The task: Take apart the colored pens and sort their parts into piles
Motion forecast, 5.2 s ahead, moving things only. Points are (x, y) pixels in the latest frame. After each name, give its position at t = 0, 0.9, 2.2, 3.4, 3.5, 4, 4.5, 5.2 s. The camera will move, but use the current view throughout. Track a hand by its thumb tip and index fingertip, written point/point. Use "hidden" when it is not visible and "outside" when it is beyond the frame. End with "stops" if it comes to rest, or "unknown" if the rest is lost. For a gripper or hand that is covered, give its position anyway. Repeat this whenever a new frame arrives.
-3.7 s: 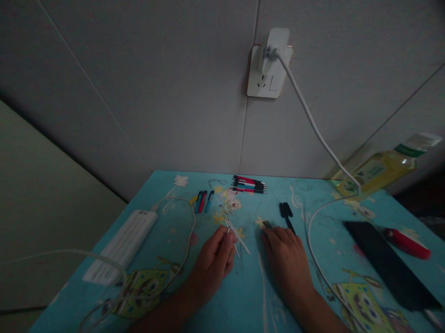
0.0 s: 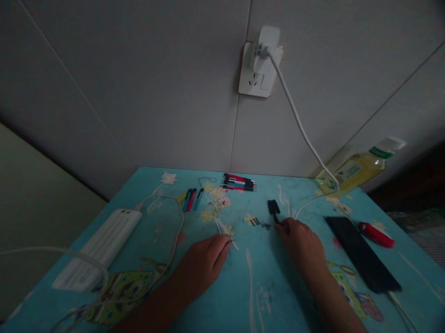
blue pen: (229, 240) (229, 244) (233, 254) (236, 255) (234, 250) (235, 252) (227, 246) (228, 237)
black pen grip section: (277, 221) (241, 240) (238, 253) (240, 254) (238, 250) (239, 252) (235, 242) (237, 237)
left hand: (228, 248)/(232, 245) (231, 251)/(233, 248) (236, 263)/(236, 255) (235, 260)/(234, 257) (234, 257)/(233, 253) (235, 259)/(235, 256) (230, 250)/(232, 246) (223, 243)/(234, 231)
right hand: (279, 226)/(282, 229) (253, 243)/(245, 239) (243, 252)/(249, 263) (244, 249)/(249, 261) (243, 251)/(242, 252) (244, 252)/(247, 262) (267, 228)/(263, 223) (253, 236)/(249, 235)

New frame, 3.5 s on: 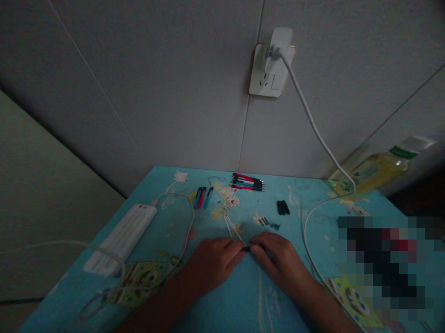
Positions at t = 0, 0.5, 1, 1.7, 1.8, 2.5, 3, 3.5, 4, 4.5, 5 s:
blue pen: (243, 249) (244, 251) (236, 244) (237, 236) (236, 236) (234, 235) (232, 231) (234, 235) (238, 238) (241, 244) (238, 246)
black pen grip section: (248, 249) (248, 251) (244, 241) (246, 236) (245, 237) (242, 239) (241, 234) (243, 235) (247, 238) (250, 244) (249, 248)
left hand: (242, 255)/(242, 252) (244, 257)/(243, 255) (239, 248)/(241, 245) (232, 241)/(243, 231) (232, 241)/(242, 231) (231, 236)/(239, 230) (227, 234)/(236, 225) (229, 237)/(238, 228) (235, 243)/(241, 232) (238, 249)/(244, 237) (234, 247)/(244, 237)
right hand: (252, 250)/(251, 251) (253, 251)/(256, 262) (277, 229)/(272, 224) (262, 235)/(258, 235) (260, 236)/(258, 237) (255, 240)/(251, 236) (257, 239)/(252, 238) (257, 240)/(251, 239) (259, 240)/(254, 240) (259, 241)/(260, 257) (258, 244)/(264, 267)

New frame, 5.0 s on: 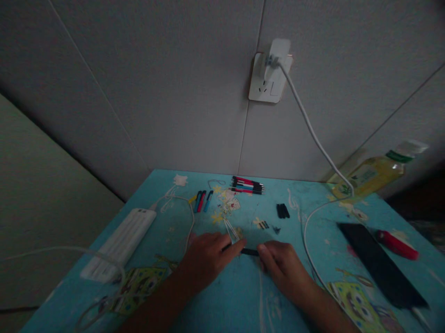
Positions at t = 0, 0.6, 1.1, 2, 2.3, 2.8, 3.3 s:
blue pen: (240, 250) (244, 247) (243, 249) (242, 231) (236, 236) (227, 234) (246, 199)
black pen grip section: (250, 252) (254, 248) (252, 250) (255, 239) (250, 246) (240, 245) (257, 201)
left hand: (236, 251)/(246, 241) (234, 249)/(241, 240) (237, 253)/(238, 246) (222, 221)/(223, 223) (220, 220)/(222, 214) (218, 217)/(219, 210) (227, 233)/(227, 215)
right hand: (260, 248)/(266, 271) (260, 245)/(267, 265) (257, 257)/(259, 263) (256, 246)/(256, 263) (251, 256)/(253, 272) (250, 247)/(246, 271) (269, 202)/(266, 204)

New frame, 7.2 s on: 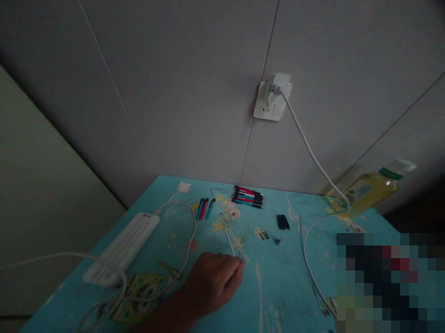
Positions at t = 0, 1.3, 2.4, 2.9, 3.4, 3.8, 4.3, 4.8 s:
blue pen barrel: (210, 208) (210, 208) (210, 208) (210, 208) (214, 204) (212, 215) (206, 213) (212, 224)
left hand: (239, 268)/(238, 276) (240, 267)/(239, 274) (238, 262)/(233, 272) (215, 224)/(214, 226) (211, 209)/(214, 209) (213, 220)/(215, 213) (210, 220)/(205, 204) (207, 218)/(207, 215)

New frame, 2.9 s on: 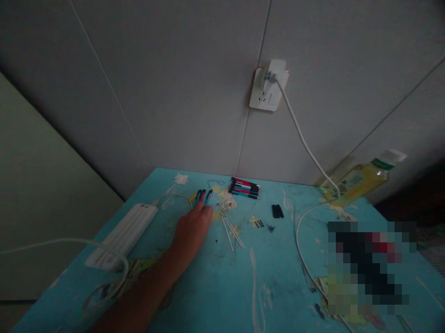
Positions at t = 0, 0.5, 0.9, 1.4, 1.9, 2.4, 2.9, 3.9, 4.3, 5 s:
blue pen barrel: (208, 197) (211, 194) (208, 203) (200, 201) (208, 212) (203, 211) (212, 216) (226, 218) (232, 223) (214, 219)
left hand: (211, 213)/(211, 215) (208, 199)/(211, 199) (209, 209)/(212, 202) (207, 209)/(202, 194) (203, 207)/(204, 205) (201, 213)/(202, 207) (209, 213)/(210, 217) (224, 222)/(218, 227) (235, 238)/(235, 229) (221, 226)/(217, 221)

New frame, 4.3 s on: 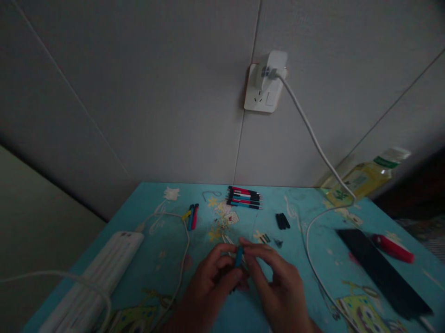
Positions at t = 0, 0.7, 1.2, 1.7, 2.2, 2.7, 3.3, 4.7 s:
blue pen barrel: (238, 258) (217, 254) (219, 246) (235, 265) (230, 259) (231, 264) (231, 267) (227, 258)
white ink refill: hidden (236, 251) (239, 239) (253, 238) (244, 252) (240, 257) (244, 251) (259, 242)
left hand: (242, 270)/(241, 256) (223, 256)/(219, 249) (225, 251)/(222, 239) (240, 270)/(249, 258) (236, 262)/(243, 257) (237, 266)/(240, 276) (239, 270)/(242, 266) (234, 259)/(242, 267)
right hand: (250, 262)/(243, 254) (250, 258)/(247, 266) (251, 250)/(246, 248) (249, 252)/(244, 251) (243, 260)/(240, 250) (242, 260)/(240, 264) (245, 254)/(243, 258) (268, 239)/(263, 241)

